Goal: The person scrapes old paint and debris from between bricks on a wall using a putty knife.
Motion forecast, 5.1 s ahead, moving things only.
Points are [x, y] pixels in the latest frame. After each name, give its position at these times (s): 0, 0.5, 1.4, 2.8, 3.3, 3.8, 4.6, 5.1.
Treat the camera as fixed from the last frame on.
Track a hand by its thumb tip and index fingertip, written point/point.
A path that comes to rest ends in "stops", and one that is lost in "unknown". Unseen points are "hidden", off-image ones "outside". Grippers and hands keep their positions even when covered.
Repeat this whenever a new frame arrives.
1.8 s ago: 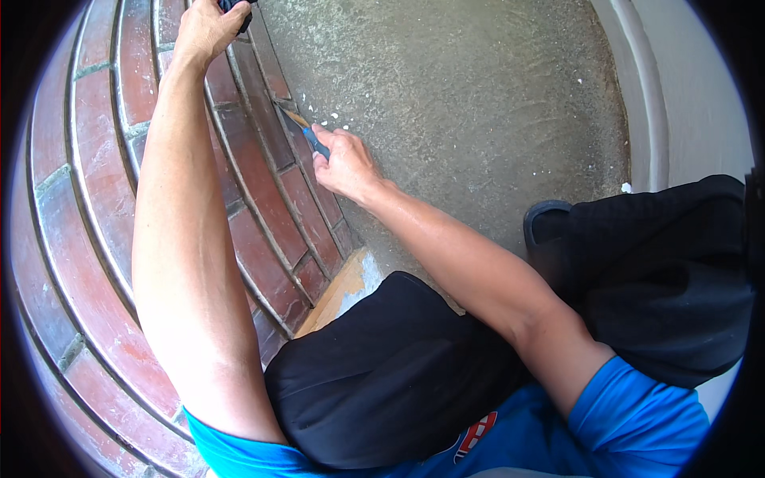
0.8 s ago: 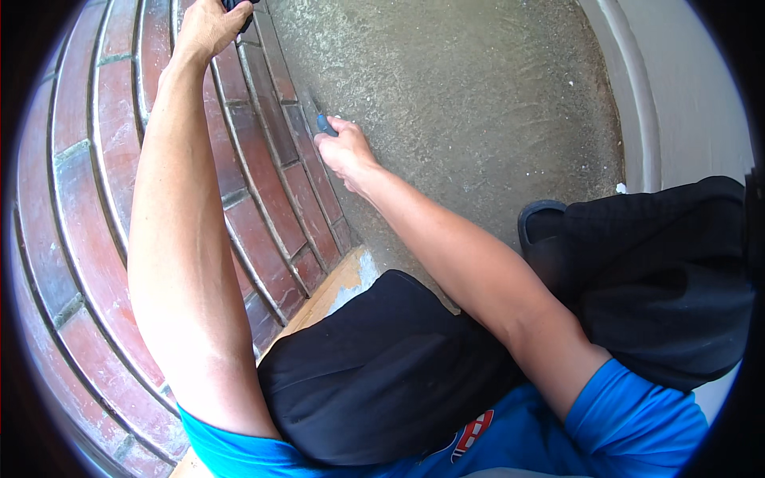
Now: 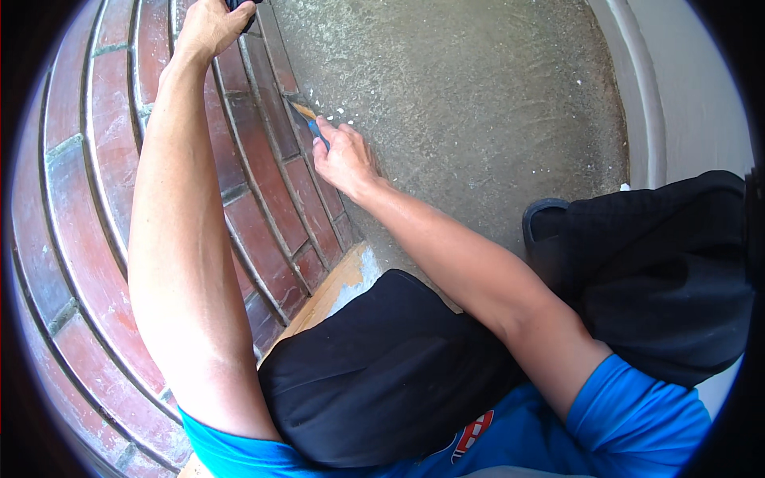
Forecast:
putty knife with blue handle: [312, 122] [315, 125] [314, 127] [312, 100] [316, 122] [315, 110] [314, 112] [303, 95]
crumpled black plastic bag: [244, 10] [246, 15] [252, 24] [251, 26] [256, 29] [264, 23] [268, 23] [258, 11]
left hand: [247, 4]/outside [245, 10]/outside [248, 9]/outside [250, 14]/[247, 6] [251, 14]/[248, 8] [260, 7]/outside [261, 9]/outside [261, 9]/outside
right hand: [320, 142]/[323, 120] [322, 144]/[325, 122] [322, 144]/[325, 122] [322, 113]/[323, 100] [324, 134]/[327, 119] [321, 117]/[324, 107] [321, 120]/[320, 110] [312, 107]/[313, 94]

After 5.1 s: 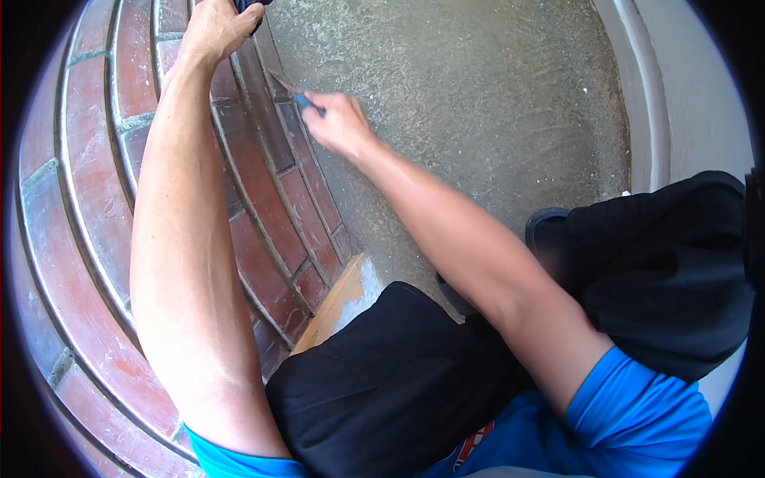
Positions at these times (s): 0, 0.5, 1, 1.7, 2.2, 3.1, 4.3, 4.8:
putty knife with blue handle: [299, 98] [292, 75] [302, 99] [298, 78] [292, 90] [294, 77] [315, 126] [319, 119]
crumpled black plastic bag: [251, 7] outside outside outside outside outside outside outside
left hand: [255, 5]/outside outside outside outside outside outside outside outside
right hand: [309, 111]/[308, 96] [296, 88]/[300, 71] [308, 113]/[308, 94] [303, 86]/[307, 74] [300, 103]/[304, 91] [303, 89]/[301, 73] [328, 144]/[327, 124] [332, 136]/[331, 114]

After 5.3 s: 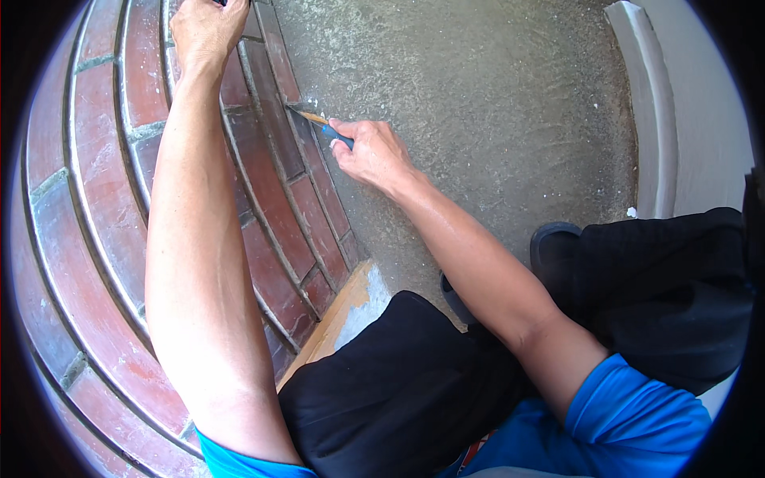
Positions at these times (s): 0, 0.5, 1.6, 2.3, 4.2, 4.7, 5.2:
putty knife with blue handle: [325, 128] [311, 98] [322, 136] [303, 83] [264, 57] [271, 60] [295, 134]
crumpled black plastic bag: [220, 1] outside outside outside outside outside outside
right hand: [340, 142]/[336, 122] [322, 119]/[325, 100] [331, 156]/[333, 132] [312, 97]/[314, 81] [273, 95]/[279, 88] [282, 97]/[295, 68] [331, 166]/[320, 142]

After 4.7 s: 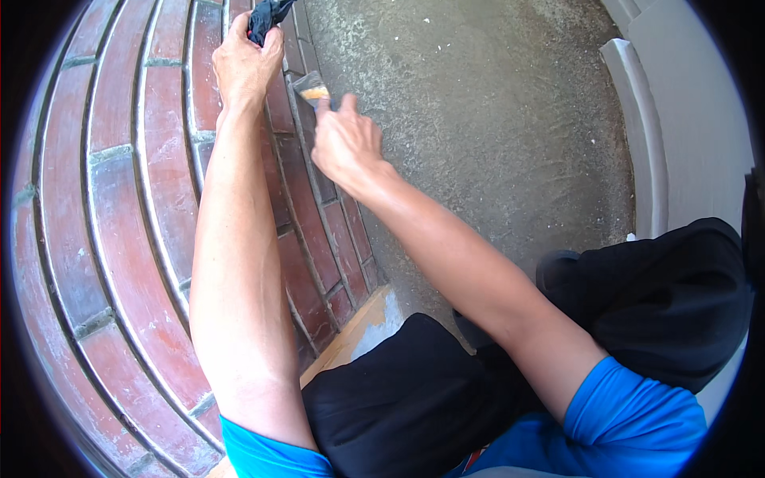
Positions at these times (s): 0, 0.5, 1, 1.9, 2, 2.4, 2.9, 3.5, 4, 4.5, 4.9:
putty knife with blue handle: [317, 96] [335, 162] [339, 177] [322, 158] [319, 134] [318, 149] [332, 100] [300, 67] [328, 80] [333, 84] [364, 122]
crumpled black plastic bag: [268, 18] [262, 22] [269, 14] [263, 24] [263, 21] [258, 21] [256, 20] [248, 17] [246, 16] [249, 17] [244, 21]
left hand: [274, 26]/[257, 13] [274, 24]/[254, 16] [280, 21]/[262, 11] [274, 28]/[256, 16] [276, 24]/[257, 14] [270, 27]/[253, 15] [265, 29]/[249, 19] [257, 23]/[243, 18] [255, 23]/[240, 17] [257, 25]/[241, 17] [253, 29]/[237, 23]
right hand: [325, 130]/[336, 105] [364, 193]/[355, 172] [355, 221]/[350, 182] [327, 199]/[333, 178] [321, 172]/[328, 151] [325, 177]/[331, 154] [330, 136]/[336, 101] [300, 100]/[313, 76] [339, 102]/[341, 87] [349, 87]/[347, 96] [361, 138]/[362, 121]

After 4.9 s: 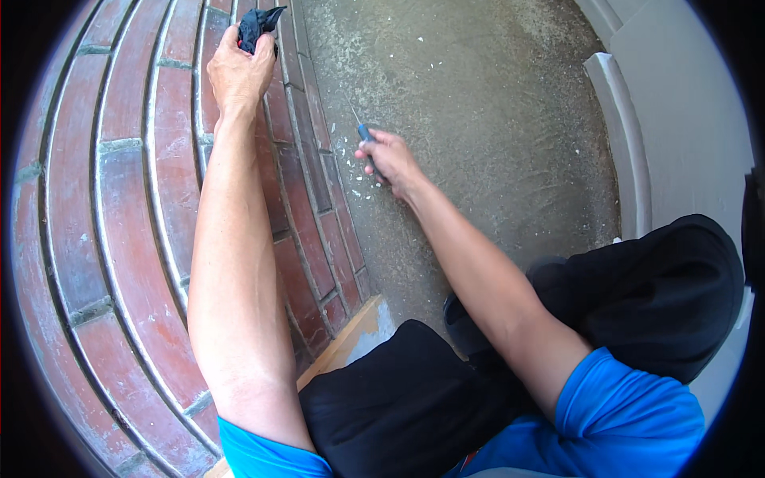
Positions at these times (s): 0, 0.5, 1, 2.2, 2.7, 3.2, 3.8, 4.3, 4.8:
putty knife with blue handle: [363, 131] [349, 175] [365, 190] [370, 240] [375, 249] [376, 260] [367, 206] [358, 177] [358, 189]
left hand: [265, 34]/[249, 27] [272, 31]/[250, 23] [302, 36]/[297, 29] [310, 39]/[314, 37] [301, 49]/[304, 48] [311, 44]/[312, 44] [318, 39]/[324, 35] [318, 46]/[326, 40] [313, 49]/[316, 46]
right hand: [360, 147]/[362, 131] [351, 188]/[357, 166] [367, 205]/[372, 187] [379, 260]/[377, 237] [381, 266]/[379, 242] [380, 271]/[379, 249] [369, 222]/[372, 202] [360, 190]/[360, 176] [359, 198]/[360, 184]

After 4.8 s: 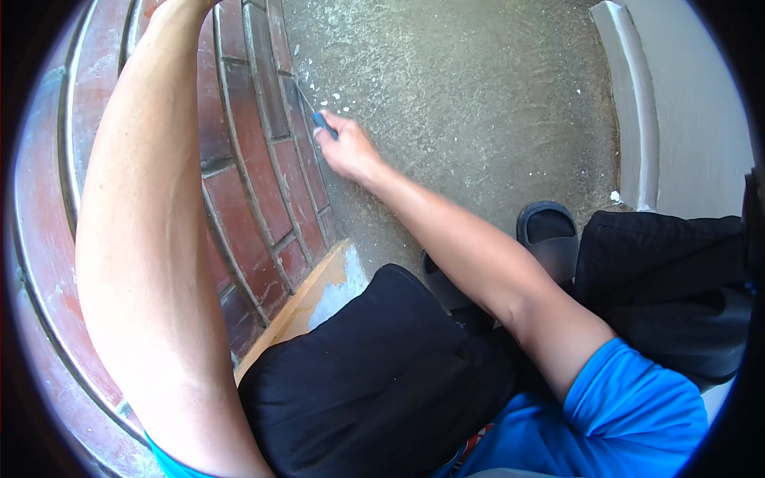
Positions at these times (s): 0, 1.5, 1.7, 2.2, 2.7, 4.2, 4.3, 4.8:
putty knife with blue handle: [318, 118] [318, 122] [324, 174] [332, 182] [324, 131] [317, 153] [333, 186] [321, 152]
right hand: [319, 127]/[322, 113] [322, 143]/[329, 114] [329, 198]/[333, 169] [343, 212]/[338, 177] [333, 168]/[330, 136] [329, 197]/[317, 158] [343, 233]/[328, 189] [333, 197]/[318, 152]

